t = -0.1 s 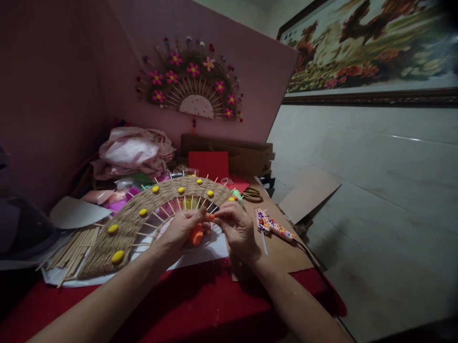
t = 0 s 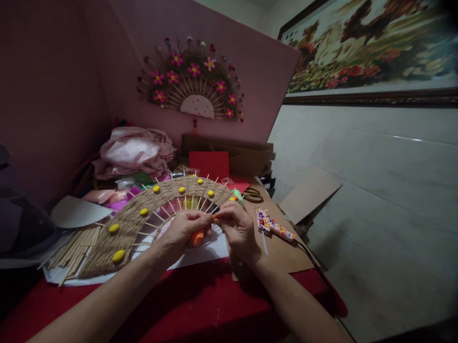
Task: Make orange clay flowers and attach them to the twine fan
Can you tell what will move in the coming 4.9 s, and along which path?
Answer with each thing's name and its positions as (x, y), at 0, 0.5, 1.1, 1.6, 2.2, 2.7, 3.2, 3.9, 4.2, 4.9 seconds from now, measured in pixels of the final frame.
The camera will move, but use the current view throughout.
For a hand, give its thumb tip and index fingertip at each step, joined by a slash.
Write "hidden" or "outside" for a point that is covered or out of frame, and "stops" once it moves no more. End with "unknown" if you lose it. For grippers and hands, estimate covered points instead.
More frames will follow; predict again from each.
large orange clay lump: (197, 237) (195, 237) (197, 236) (194, 228) (197, 223) (199, 225) (197, 223) (199, 231) (199, 232) (196, 242)
small orange clay petal: (213, 218) (213, 218) (215, 214) (217, 211) (211, 217) (209, 220) (224, 210) (224, 208) (221, 210) (213, 221)
left hand: (214, 214)/(211, 230) (213, 215)/(210, 226) (214, 217)/(209, 224) (201, 216)/(204, 214) (200, 213)/(204, 214) (210, 212)/(208, 216) (205, 217)/(208, 210) (214, 218)/(213, 219) (209, 210)/(212, 222) (216, 221)/(210, 231)
right hand: (215, 219)/(216, 219) (213, 220)/(213, 217) (213, 220)/(212, 220) (220, 212)/(217, 211) (214, 219)/(212, 218) (210, 225)/(210, 225) (225, 208)/(224, 209) (226, 204)/(218, 203) (222, 210)/(217, 205) (211, 226)/(211, 217)

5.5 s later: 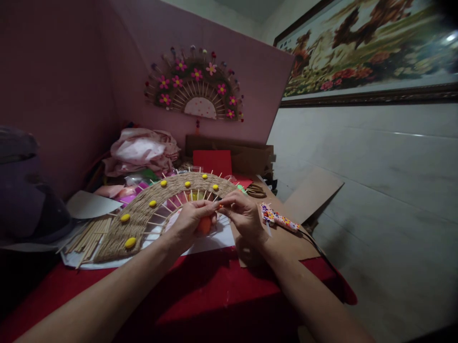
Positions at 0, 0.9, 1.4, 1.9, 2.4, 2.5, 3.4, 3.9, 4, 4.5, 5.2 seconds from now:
large orange clay lump: (205, 226) (205, 225) (205, 226) (205, 226) (206, 226) (205, 226) (205, 225) (200, 206) hidden hidden hidden
small orange clay petal: (220, 206) (220, 205) (219, 206) (220, 205) (221, 206) (221, 205) (220, 205) (248, 185) (247, 189) (242, 189) (240, 189)
left hand: (221, 204)/(218, 213) (220, 202)/(217, 211) (221, 202)/(217, 211) (222, 203)/(218, 210) (222, 202)/(218, 212) (222, 202)/(217, 211) (222, 202)/(217, 212) (220, 203)/(216, 200) (219, 204)/(215, 200) (207, 205)/(213, 200) (204, 204)/(209, 204)
right hand: (218, 208)/(219, 205) (220, 208)/(220, 206) (220, 208)/(220, 205) (219, 209)/(220, 203) (220, 208)/(220, 207) (220, 208)/(220, 206) (220, 208)/(220, 206) (250, 182)/(250, 183) (247, 187)/(248, 189) (240, 189)/(243, 192) (238, 190)/(241, 194)

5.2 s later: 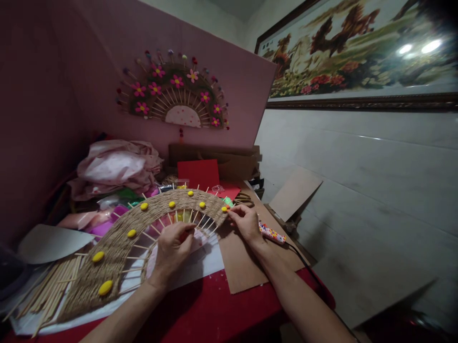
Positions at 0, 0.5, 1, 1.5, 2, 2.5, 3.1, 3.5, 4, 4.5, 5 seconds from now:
left hand: (191, 231)/(197, 230) (190, 232)/(197, 230) (191, 232)/(197, 230) (191, 232)/(196, 230) (191, 231)/(197, 230) (191, 232)/(197, 231) (191, 232)/(197, 230) (192, 231)/(197, 230) (185, 214)/(188, 212) (187, 215)/(193, 218) (194, 224)/(192, 219)
right hand: (227, 209)/(229, 212) (227, 211)/(228, 213) (229, 209)/(233, 212) (229, 206)/(233, 211) (227, 205)/(231, 211) (228, 207)/(232, 209) (228, 208)/(232, 210) (226, 205)/(231, 209) (229, 206)/(230, 211) (191, 232)/(188, 230) (195, 232)/(194, 229)

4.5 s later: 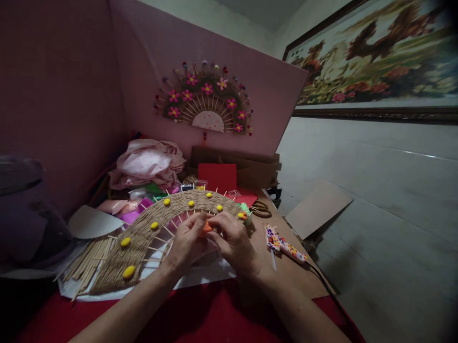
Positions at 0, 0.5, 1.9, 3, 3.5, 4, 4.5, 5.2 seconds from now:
large orange clay lump: (205, 228) (205, 227) (202, 242) (203, 242) (202, 239) (200, 237) hidden hidden
small orange clay petal: hidden hidden (211, 233) (214, 233) (221, 226) (219, 225) (217, 227) (222, 229)
left hand: (208, 214)/(212, 218) (213, 224)/(211, 219) (214, 234)/(209, 230) (217, 231)/(213, 232) (214, 222)/(216, 223) (212, 221)/(209, 221) (216, 223)/(211, 229) (217, 225)/(214, 226)
right hand: (209, 231)/(207, 228) (213, 232)/(212, 228) (212, 236)/(213, 238) (214, 233)/(215, 233) (222, 224)/(220, 221) (220, 225)/(219, 228) (220, 224)/(217, 227) (225, 222)/(222, 222)

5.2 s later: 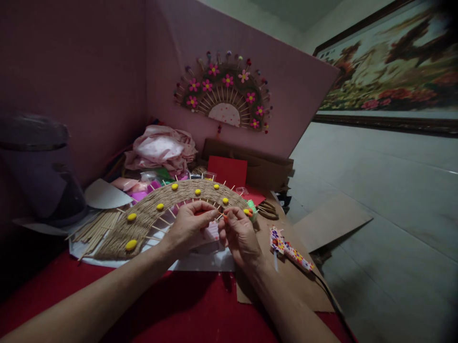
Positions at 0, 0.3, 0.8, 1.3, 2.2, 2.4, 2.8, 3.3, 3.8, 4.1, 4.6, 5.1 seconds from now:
left hand: (221, 212)/(218, 213) (223, 216)/(225, 218) (217, 209)/(217, 214) (220, 210)/(220, 214) (221, 210)/(219, 216) (224, 216)/(218, 218) (217, 206)/(219, 218) (221, 209)/(223, 221) (222, 211)/(220, 226) (220, 209)/(221, 224) (224, 214)/(220, 223) (224, 212)/(218, 222)
right hand: (230, 211)/(227, 212) (228, 213)/(225, 218) (233, 209)/(227, 212) (233, 210)/(227, 215) (222, 219)/(219, 215) (221, 219)/(223, 215) (226, 215)/(228, 214) (225, 217)/(225, 216) (224, 219)/(222, 218) stops

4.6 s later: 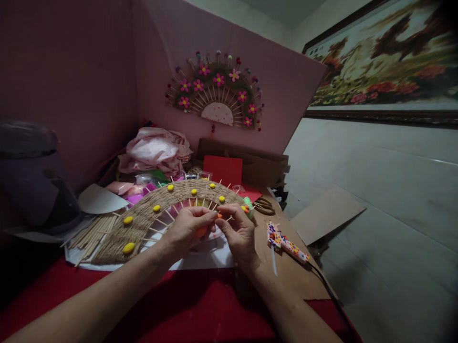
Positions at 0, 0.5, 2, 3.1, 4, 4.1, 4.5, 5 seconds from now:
large orange clay lump: (200, 232) (203, 231) (204, 222) stops
left hand: (220, 211)/(216, 221) (220, 210)/(214, 220) (208, 213)/(212, 205) stops
right hand: (217, 218)/(217, 213) (218, 217)/(218, 216) (215, 223)/(211, 220) (212, 223)/(212, 218) (211, 224)/(209, 222) (210, 226)/(207, 222) (217, 216)/(215, 216) (214, 220)/(213, 223)

